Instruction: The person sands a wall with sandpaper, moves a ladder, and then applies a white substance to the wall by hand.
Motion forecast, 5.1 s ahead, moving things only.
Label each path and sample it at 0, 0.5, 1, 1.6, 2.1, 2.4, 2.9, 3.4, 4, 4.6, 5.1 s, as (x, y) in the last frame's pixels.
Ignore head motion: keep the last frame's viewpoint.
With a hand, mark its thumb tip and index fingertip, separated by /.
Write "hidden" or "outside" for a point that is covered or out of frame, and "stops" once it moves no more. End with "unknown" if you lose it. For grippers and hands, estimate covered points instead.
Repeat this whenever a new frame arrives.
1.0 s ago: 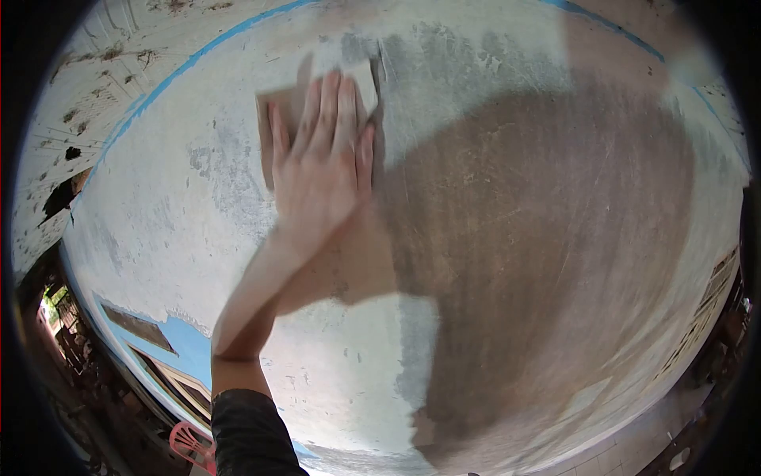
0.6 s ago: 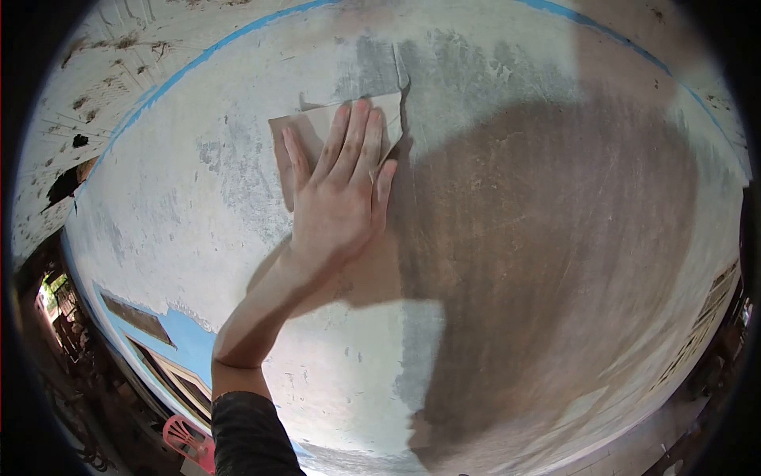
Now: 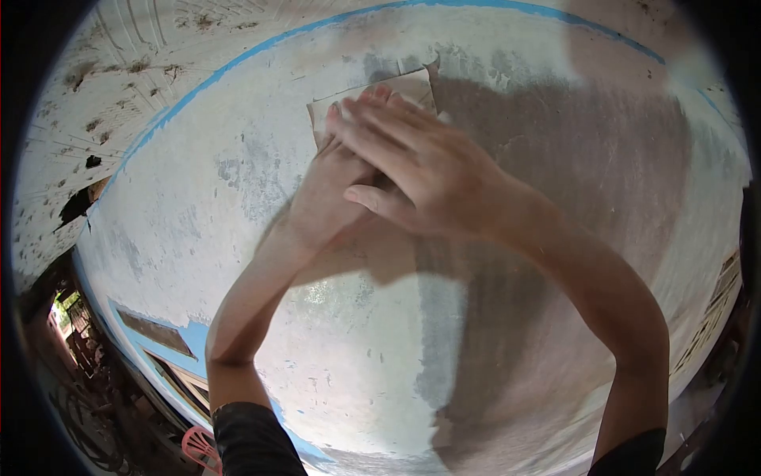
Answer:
sheet of sandpaper: (375, 119) (363, 75) (359, 65) (373, 108) (379, 112) (371, 102) (371, 116) (362, 92) (357, 83) (369, 134) (366, 134)
left hand: (404, 169)/(398, 112) (365, 117)/(362, 72) (362, 104)/(358, 74) (377, 145)/(376, 113) (372, 142)/(373, 111) (369, 139)/(372, 108) (369, 144)/(368, 113) (361, 122)/(359, 94) (357, 123)/(358, 91) (362, 162)/(355, 129) (365, 169)/(357, 141)
right hand: (367, 188)/(347, 126) (392, 109)/(375, 70) (387, 99)/(369, 74) (399, 136)/(383, 107) (399, 135)/(380, 106) (392, 140)/(380, 107) (396, 137)/(376, 108) (388, 113)/(368, 86) (381, 119)/(370, 92) (387, 159)/(376, 133) (383, 164)/(367, 138)

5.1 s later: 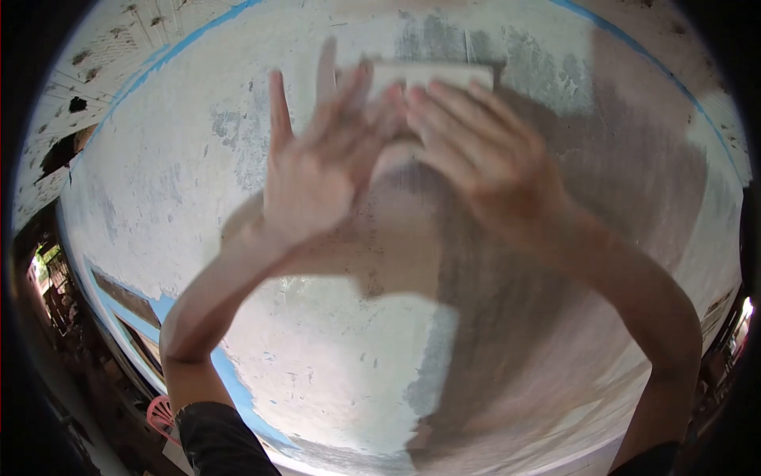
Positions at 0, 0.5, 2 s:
sheet of sandpaper: (414, 106) (411, 97) (420, 80)
left hand: (404, 148)/(399, 112) (391, 141)/(397, 103) (395, 125)/(411, 87)
right hand: (428, 146)/(416, 110) (434, 130)/(415, 102) (438, 131)/(426, 96)

